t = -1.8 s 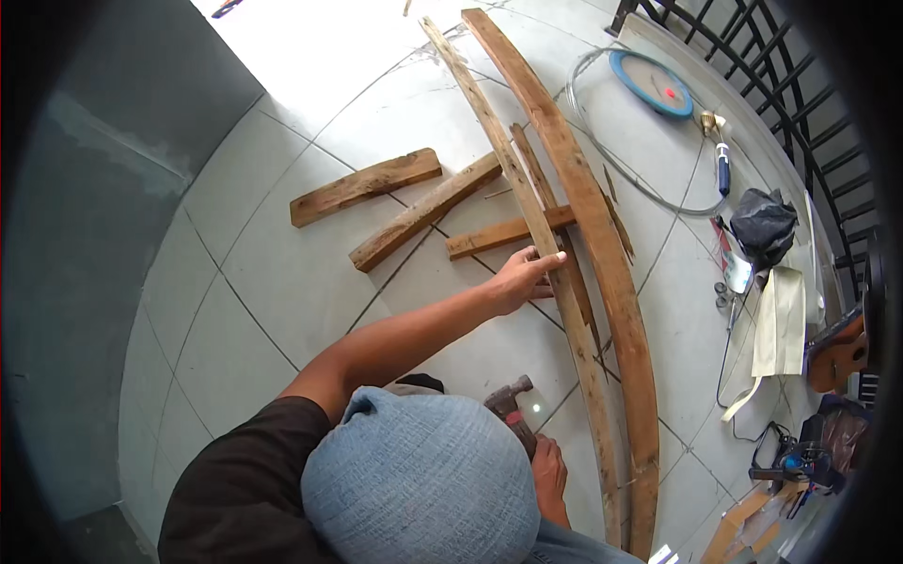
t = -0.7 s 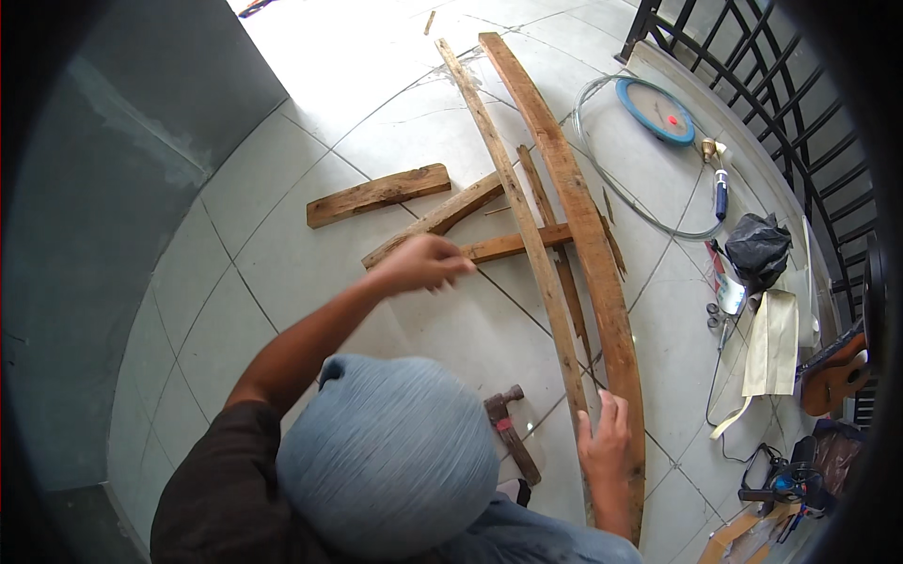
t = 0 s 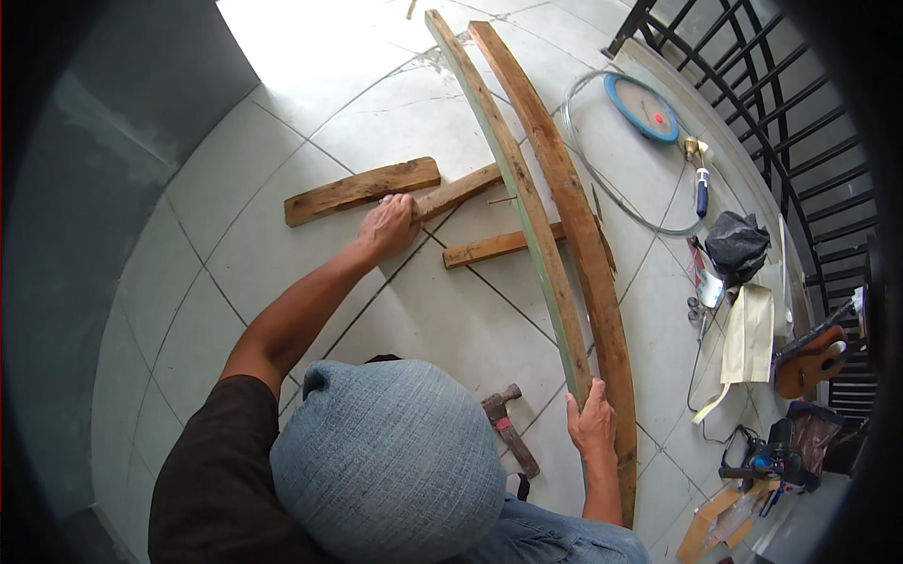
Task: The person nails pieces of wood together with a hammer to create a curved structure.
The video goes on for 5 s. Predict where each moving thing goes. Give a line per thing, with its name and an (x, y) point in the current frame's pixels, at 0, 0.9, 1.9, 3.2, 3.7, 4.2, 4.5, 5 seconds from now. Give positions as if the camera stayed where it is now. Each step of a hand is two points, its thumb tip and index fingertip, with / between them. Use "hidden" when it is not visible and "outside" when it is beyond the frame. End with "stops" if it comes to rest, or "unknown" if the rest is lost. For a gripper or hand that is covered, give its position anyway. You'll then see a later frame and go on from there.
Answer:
claw hammer with red band: (505, 424) (505, 424) (508, 425) (524, 182) (524, 195) (527, 201) stops
long wooden beam with green side: (542, 247) (534, 257) (519, 275) (525, 271) (526, 274) (522, 269) stops
short square wooden beam: (443, 199) (449, 174) stops
left hand: (418, 223)/(408, 208) (510, 231)/(521, 201) (510, 322)/(535, 296) (523, 337)/(533, 306) (528, 339)/(540, 308) (520, 339)/(532, 304) stops
right hand: (570, 399)/(593, 380) (559, 412)/(580, 392) (497, 453)/(517, 429) (527, 197)/(527, 173) (530, 202)/(532, 184) (528, 209)/(534, 202) stops

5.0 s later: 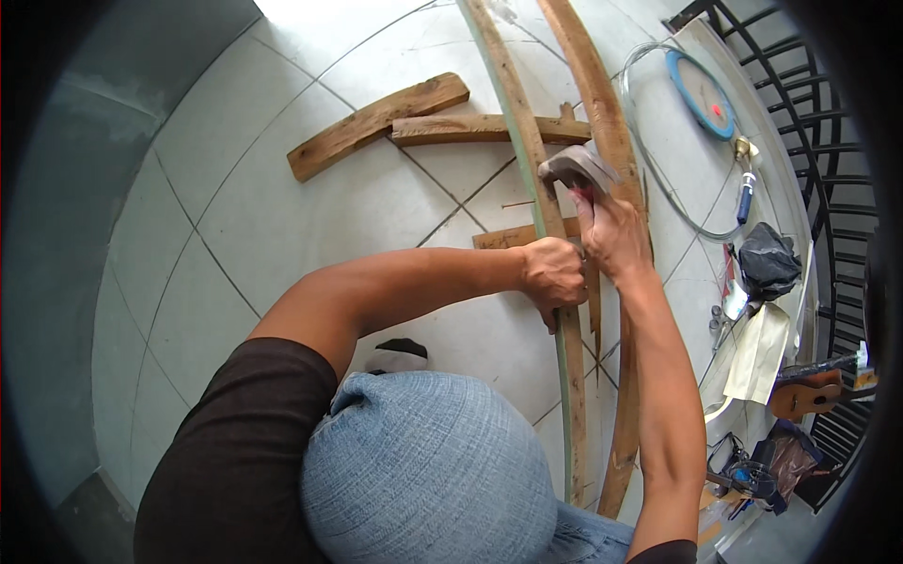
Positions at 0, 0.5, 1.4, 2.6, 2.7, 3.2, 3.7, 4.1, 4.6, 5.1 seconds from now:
claw hammer with red band: (581, 190) (615, 181) (590, 213) (580, 98) (561, 112) (565, 100) (555, 56) (556, 40) (530, 61) (537, 67)
right hand: (579, 195)/(584, 182) (603, 183)/(603, 180) (579, 219)/(585, 200) (569, 105)/(572, 103) (559, 109)/(564, 103) (558, 110)/(565, 113) (539, 60)/(545, 58) (546, 38)/(550, 26) (527, 67)/(542, 66) (534, 64)/(548, 76)

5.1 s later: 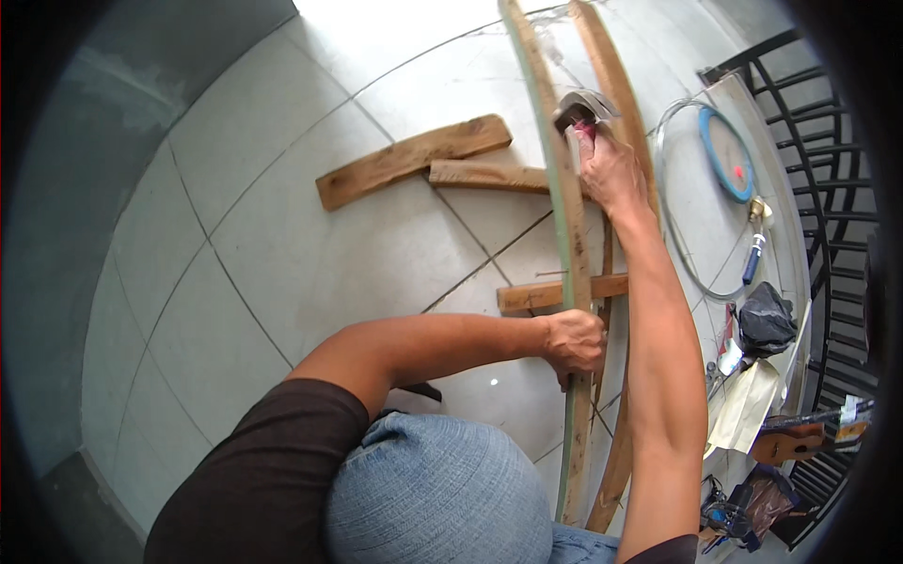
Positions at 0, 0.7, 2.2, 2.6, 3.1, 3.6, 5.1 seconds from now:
claw hammer with red band: (583, 127) (591, 144) (597, 370) (590, 374) (586, 370) (598, 373) (557, 61)
long wooden beam with green side: (577, 307) (574, 310) (572, 302) (566, 306) (564, 305) (568, 293) (569, 288)
short wide dark wooden block: (412, 157) (412, 157) (423, 137) (483, 92) (475, 84) stops
left hand: (558, 383)/(577, 356) (556, 381)/(576, 358) (399, 165)/(389, 123) (468, 112)/(468, 84) (442, 111)/(420, 77) (604, 194)/(601, 165) (571, 272)/(559, 264)
right hand: (581, 125)/(591, 137) (582, 140)/(590, 136) (557, 392)/(592, 372) (566, 398)/(584, 374) (558, 392)/(584, 368) (570, 389)/(592, 378) (555, 65)/(569, 74)

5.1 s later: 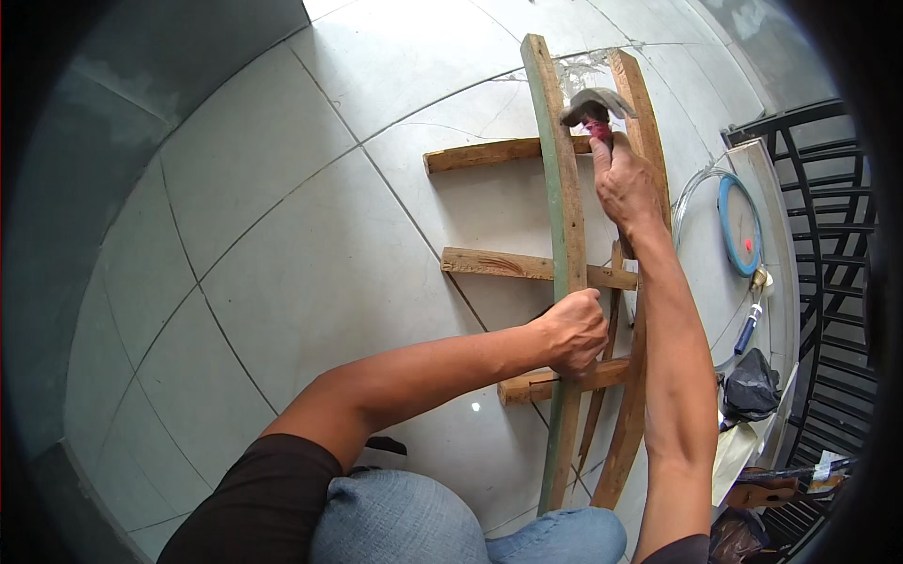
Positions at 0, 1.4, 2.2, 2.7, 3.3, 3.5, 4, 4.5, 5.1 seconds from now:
claw hammer with red band: (598, 128) (635, 144) (608, 68) (596, 22) (609, 126) (604, 136) (607, 145) (601, 144) (598, 145)
short wide dark wooden block: (508, 149) (512, 133) (526, 84) (522, 85) (522, 83) (523, 86) (534, 110) (518, 102) (526, 86)
left hand: (574, 357)/(563, 348) (501, 150)/(476, 135) (509, 99)/(490, 86) (508, 100)/(490, 87) (509, 99)/(494, 82) (505, 100)/(496, 80) (541, 127)/(522, 103) (506, 107)/(501, 83) (503, 97)/(494, 74)
right hand: (597, 135)/(608, 143) (630, 154)/(627, 177) (600, 77)/(608, 95) (588, 34)/(598, 42) (578, 134)/(604, 151) (567, 154)/(598, 164) (564, 166)/(595, 174) (560, 166)/(590, 175) (555, 167)/(596, 176)

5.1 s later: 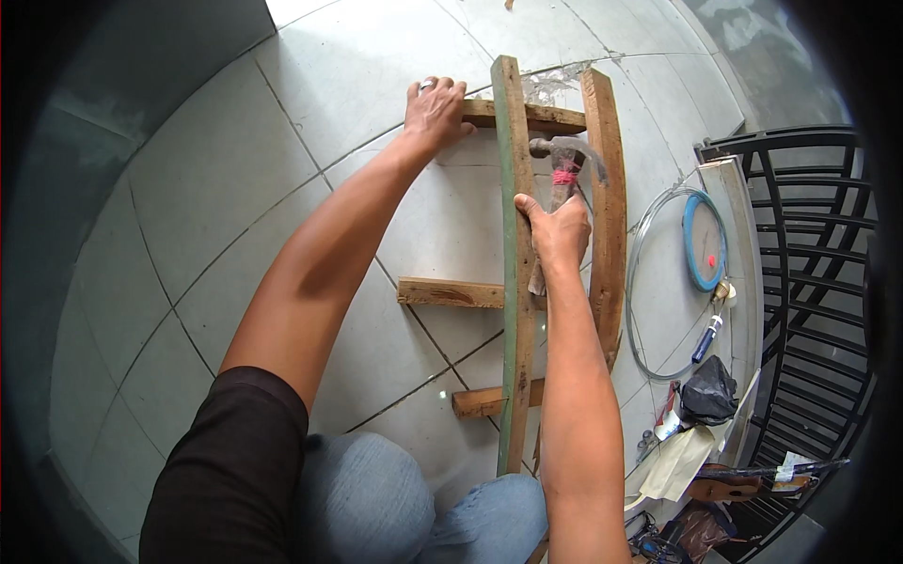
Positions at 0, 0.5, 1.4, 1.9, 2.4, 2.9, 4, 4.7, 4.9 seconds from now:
claw hammer with red band: (564, 178) (571, 196) (573, 104) (571, 76) (542, 108) (552, 74) (563, 57) (627, 349) (619, 474)
long wooden beam with green side: (516, 385) (520, 385) (503, 383) (505, 381) (514, 385) (508, 378) (508, 379) (501, 383) (498, 395)
left hand: (474, 123)/(466, 97) (533, 142)/(503, 155) (519, 154)/(494, 161) (520, 154)/(495, 161) (527, 155)/(500, 160) (526, 155)/(503, 165) (524, 152)/(504, 161) (518, 141)/(498, 152) (523, 145)/(498, 153)
right hand: (518, 201)/(560, 207) (523, 210)/(558, 216) (575, 119)/(584, 116) (563, 91)/(578, 92) (544, 104)/(558, 96) (545, 94)/(557, 89) (548, 68)/(562, 77) (618, 362)/(614, 375) (609, 480)/(608, 488)

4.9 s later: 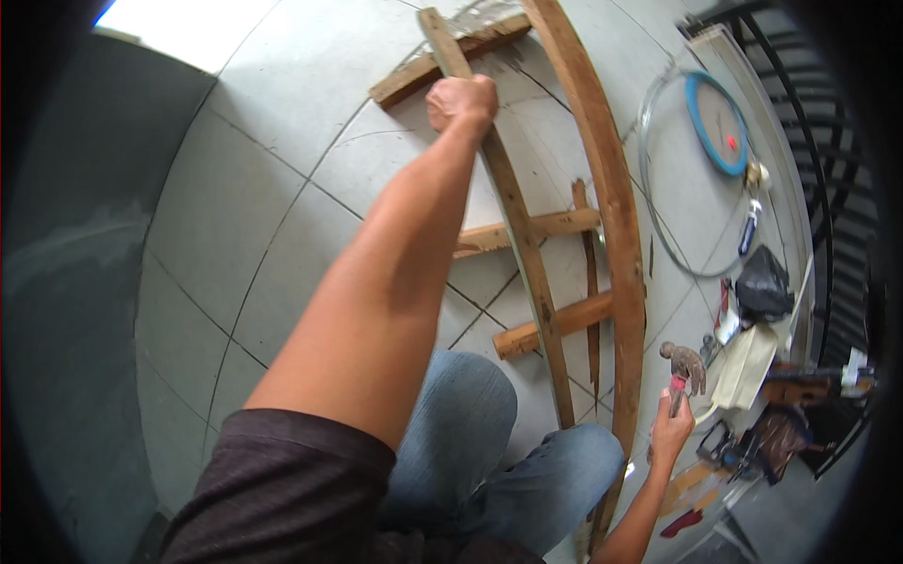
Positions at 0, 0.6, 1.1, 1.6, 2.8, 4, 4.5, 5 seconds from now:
claw hammer with red band: (679, 384) (602, 477) (548, 470) (531, 469) (531, 466) (531, 466) (534, 471) (561, 482)
long wooden beam with green side: (546, 321) (522, 314) (543, 324) (543, 324) (552, 309) (562, 381) (562, 381) (563, 347)
left hand: (475, 77)/(456, 94) (437, 43)/(421, 54) (484, 194)/(459, 145) (481, 320)/(494, 303) (556, 386)/(569, 374) (486, 262)/(479, 247) (529, 351)/(536, 334) (548, 396)/(575, 369)
right hand: (666, 394)/(667, 402) (583, 481)/(589, 479) (537, 478)/(545, 477) (520, 467)/(529, 468) (570, 483)/(587, 479) (545, 451)/(562, 451) (527, 465)/(548, 467) (551, 496)/(566, 488)

